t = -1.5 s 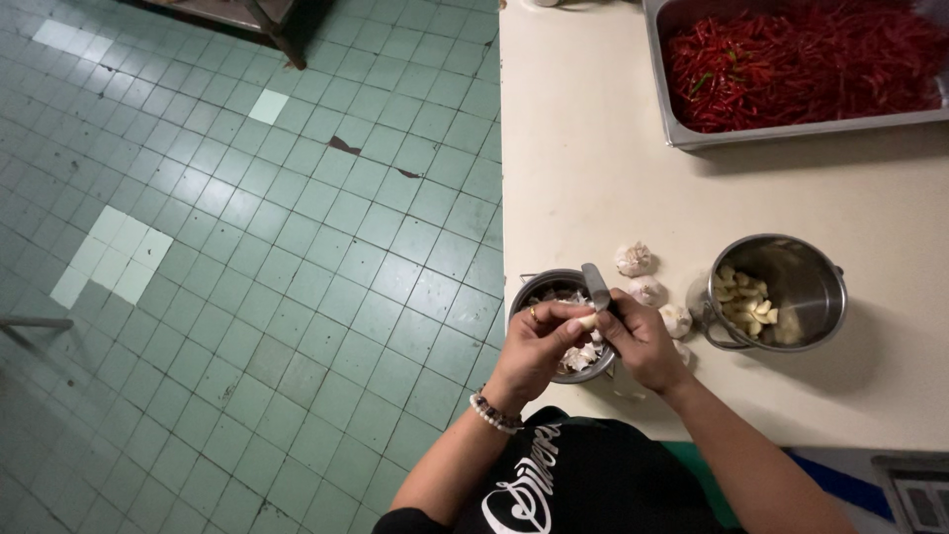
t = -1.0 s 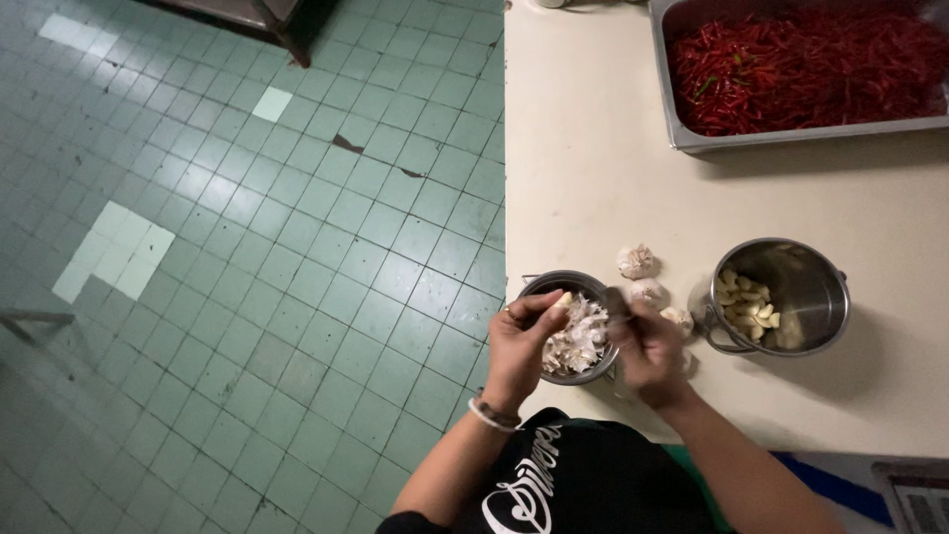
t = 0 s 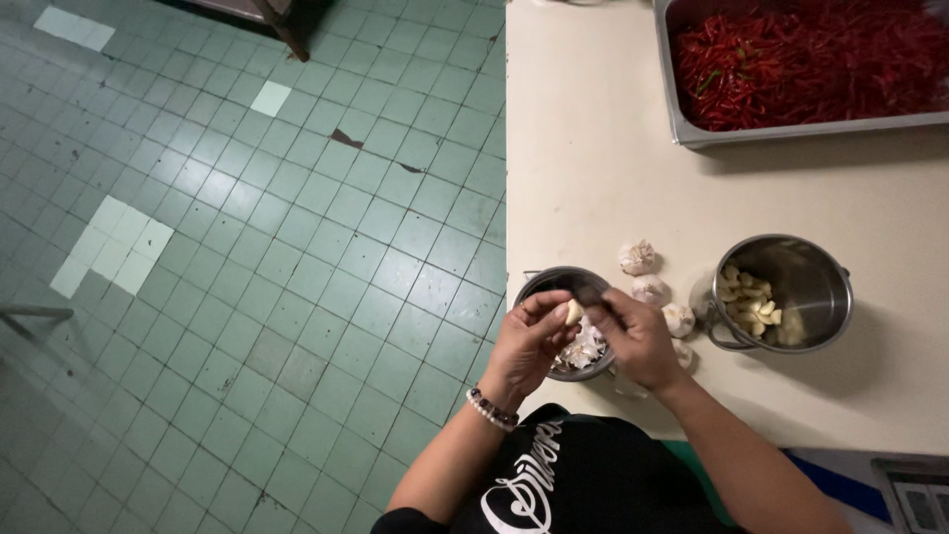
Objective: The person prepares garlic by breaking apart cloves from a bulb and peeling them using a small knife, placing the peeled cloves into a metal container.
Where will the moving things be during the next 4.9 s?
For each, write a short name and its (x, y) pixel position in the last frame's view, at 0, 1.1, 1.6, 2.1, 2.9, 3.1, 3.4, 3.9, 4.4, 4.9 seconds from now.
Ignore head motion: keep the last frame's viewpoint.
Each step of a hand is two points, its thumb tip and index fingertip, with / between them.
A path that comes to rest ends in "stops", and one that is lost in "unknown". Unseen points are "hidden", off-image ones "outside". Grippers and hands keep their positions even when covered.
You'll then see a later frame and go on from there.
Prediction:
small knife with pink handle: (592, 295) (596, 306) (809, 385) (739, 434) (671, 359) (657, 343) (683, 384) (675, 309) (666, 226) (652, 253)
garlic clove: hidden hidden hidden hidden hidden hidden (655, 359) (625, 284) (576, 233) (584, 264)
left hand: (561, 310)/(566, 298) (572, 318)/(568, 301) (673, 314)/(688, 281) (698, 299)/(717, 268) (507, 347)/(510, 336) (515, 344)/(517, 334) (606, 348)/(615, 330) (614, 287)/(615, 286) (568, 239)/(574, 222) (581, 270)/(591, 248)
right hand: (588, 312)/(586, 314) (583, 315)/(579, 312) (799, 378)/(782, 393) (707, 443)/(729, 448) (632, 347)/(637, 349) (643, 354)/(647, 353) (670, 362)/(671, 352) (630, 288)/(644, 276) (672, 261)/(663, 247) (664, 282)/(637, 276)

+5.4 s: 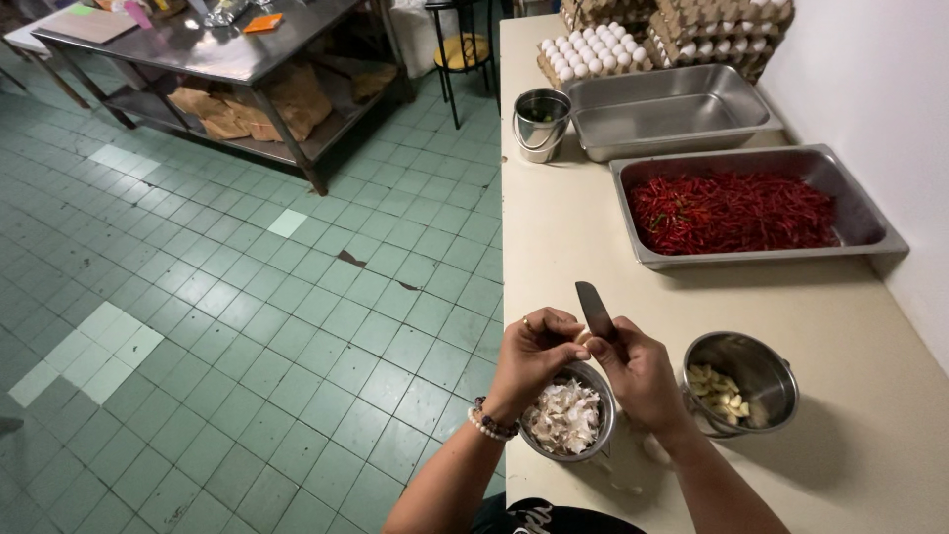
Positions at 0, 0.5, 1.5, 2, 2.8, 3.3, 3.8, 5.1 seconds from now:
small knife with pink handle: (598, 317) (615, 327) (612, 341) (606, 349) (628, 356) (599, 360) (605, 355) (722, 481)
garlic clove: (583, 340) (597, 344) (598, 350) (584, 347) (566, 344) (564, 352) (589, 366) hidden
left hand: (584, 346)/(577, 332) (589, 350)/(589, 342) (594, 354)/(596, 353) (594, 361)/(596, 356) (563, 347)/(567, 327) (555, 353)/(553, 348) (577, 368)/(576, 363) (642, 406)/(656, 385)
right hand: (592, 345)/(586, 341) (599, 353)/(605, 350) (600, 358)/(608, 365) (602, 363)/(610, 369) (623, 375)/(616, 381) (596, 388)/(596, 386) (595, 370)/(598, 373) (696, 497)/(699, 479)

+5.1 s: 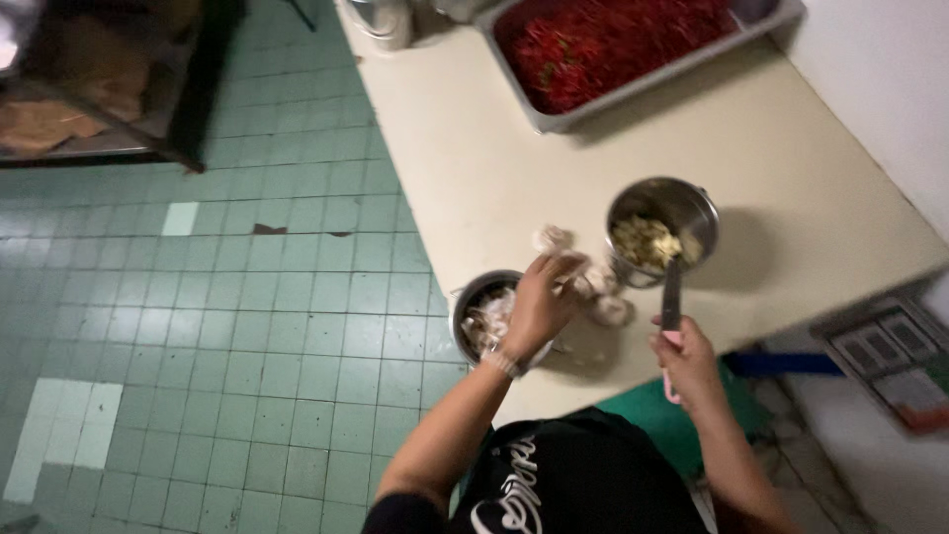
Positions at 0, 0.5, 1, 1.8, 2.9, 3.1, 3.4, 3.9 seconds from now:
small knife with pink handle: (672, 314) (646, 375) (603, 340) (529, 281) (513, 290) (519, 291) (520, 295) (515, 285)
left hand: (573, 288)/(580, 262) (640, 239)/(650, 199) (492, 329)/(494, 319) (507, 316)/(507, 303) (502, 321)/(502, 305) (503, 324)/(502, 311) (497, 319)/(501, 311) (494, 317)/(499, 300)
right hand: (652, 338)/(652, 320) (644, 382)/(641, 378) (597, 349)/(599, 338) (520, 319)/(518, 296) (507, 328)/(504, 314) (512, 324)/(510, 314) (515, 330)/(515, 323) (507, 314)/(509, 302)

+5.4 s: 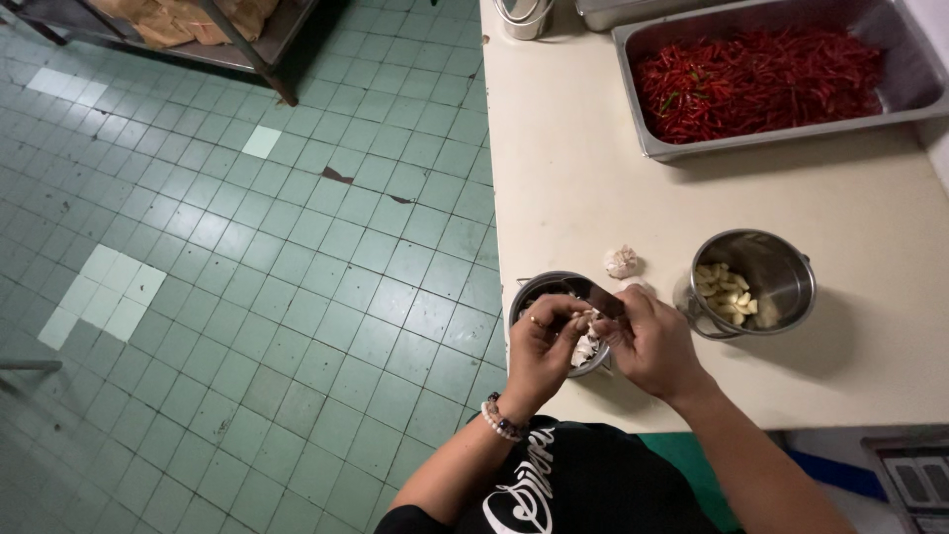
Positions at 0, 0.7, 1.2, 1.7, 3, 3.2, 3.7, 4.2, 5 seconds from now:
small knife with pink handle: (602, 300) (595, 300) (595, 300) (563, 335) (600, 283) (591, 305) (596, 308) (603, 312) (607, 309)
garlic clove: (590, 316) hidden hidden (569, 313) (578, 313) (581, 319) (585, 325) (588, 319) hidden
left hand: (584, 319)/(585, 309) (584, 320)/(587, 314) (582, 321)/(583, 314) (571, 329)/(565, 320) (573, 319)/(575, 308) (571, 319)/(571, 312) (586, 328)/(584, 322) (578, 328)/(580, 328) (537, 315)/(538, 313)
right hand: (597, 319)/(611, 304) (591, 323)/(607, 320) (594, 321)/(608, 322) (575, 343)/(599, 339) (588, 320)/(588, 312) (580, 339)/(589, 325) (594, 323)/(609, 324) (600, 313)/(598, 314) (602, 313)/(608, 304)

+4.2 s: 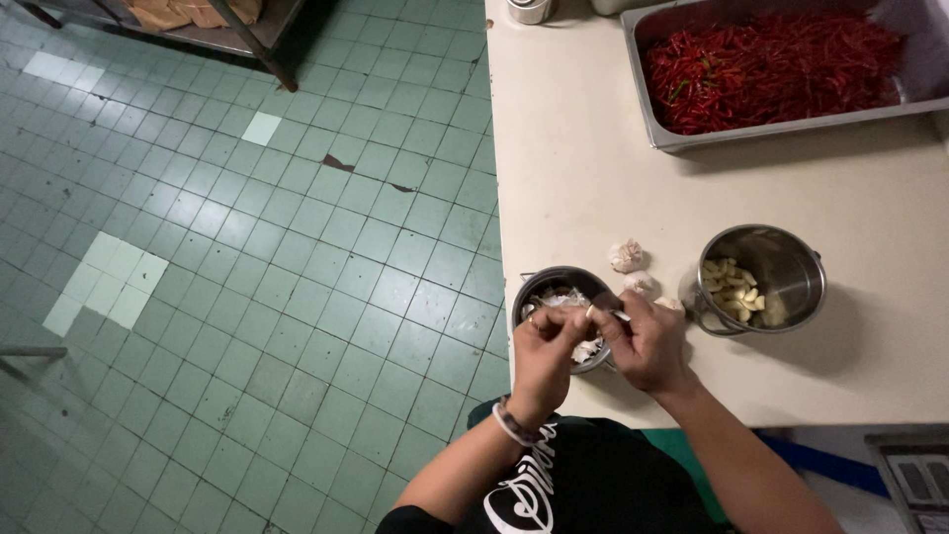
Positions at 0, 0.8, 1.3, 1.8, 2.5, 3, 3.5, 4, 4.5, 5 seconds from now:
garlic clove: hidden (544, 303) (540, 307) (561, 308) (595, 310) (599, 316) (598, 316) (606, 319) (591, 313) (557, 289)
left hand: (581, 322)/(583, 322) (540, 307)/(541, 306) (539, 306)/(545, 308) (586, 310)/(605, 315) (584, 311)/(591, 302) (590, 320)/(593, 309) (590, 324)/(588, 293) (599, 325)/(602, 315) (589, 319)/(589, 313) (547, 293)/(553, 285)
right hand: (604, 307)/(602, 308) (606, 306)/(612, 297) (610, 321)/(610, 293) (669, 306)/(674, 303) (599, 329)/(607, 314) (604, 325)/(615, 314) (603, 321)/(620, 317) (610, 319)/(623, 311) (602, 315)/(620, 315) (604, 326)/(609, 328)

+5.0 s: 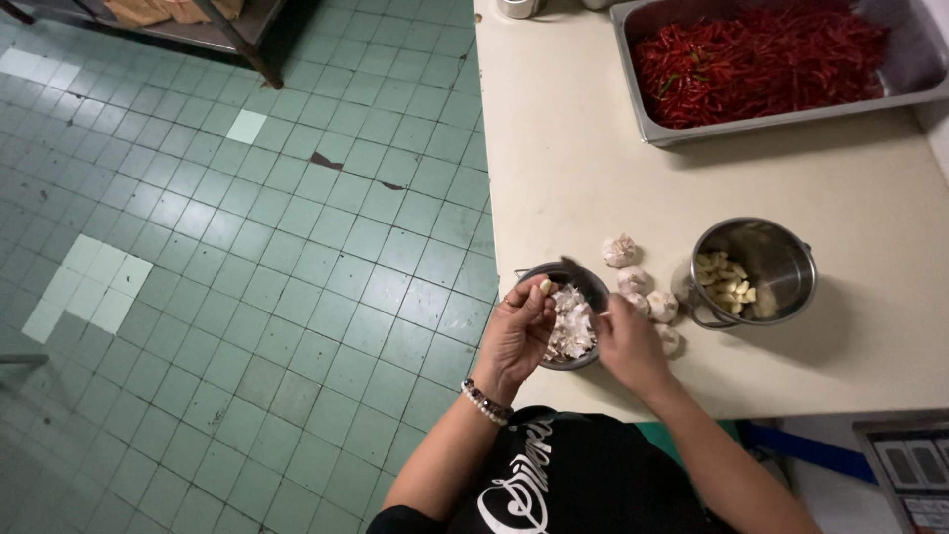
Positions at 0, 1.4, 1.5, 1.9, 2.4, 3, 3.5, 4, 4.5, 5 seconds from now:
small knife with pink handle: (589, 289) (583, 310) (579, 311) (563, 344) (579, 293) (577, 303) (560, 340) (579, 297) stops
garlic clove: (546, 285) (575, 319) (574, 320) (567, 307) (566, 305) (570, 314) (557, 294) (559, 301) (567, 318) (571, 319)
left hand: (536, 289)/(541, 281) (572, 323)/(567, 315) (564, 316)/(565, 300) (562, 305)/(567, 306) (558, 312)/(555, 302) (567, 318)/(565, 317) (554, 298)/(558, 280) (548, 303)/(549, 288) (572, 325)/(573, 316) (569, 323)/(566, 316)
right hand: (594, 321)/(599, 322) (580, 320)/(606, 323) (582, 318)/(608, 323) (568, 346)/(590, 345) (569, 314)/(585, 307) (577, 313)/(600, 316) (563, 352)/(588, 340) (562, 327)/(582, 311) (576, 319)/(582, 324) (585, 322)/(573, 330)

